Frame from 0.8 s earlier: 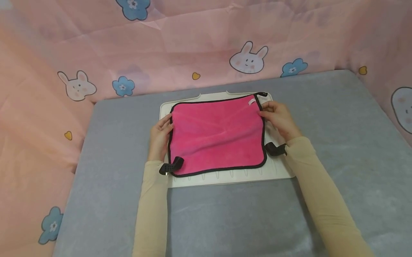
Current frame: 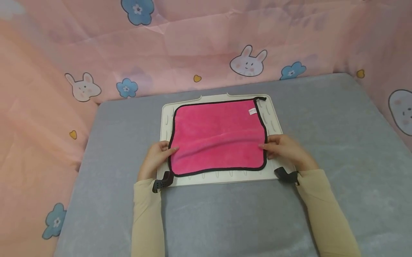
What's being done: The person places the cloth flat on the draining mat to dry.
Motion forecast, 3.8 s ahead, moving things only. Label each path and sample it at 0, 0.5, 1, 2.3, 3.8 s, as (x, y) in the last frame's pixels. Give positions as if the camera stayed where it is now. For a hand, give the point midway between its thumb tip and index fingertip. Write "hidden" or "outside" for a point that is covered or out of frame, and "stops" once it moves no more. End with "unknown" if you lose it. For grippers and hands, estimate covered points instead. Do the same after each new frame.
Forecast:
left hand: (182, 148) (181, 155) (181, 157) (182, 161) (184, 152)
right hand: (266, 148) (273, 151) (276, 158) (273, 151) (273, 145)

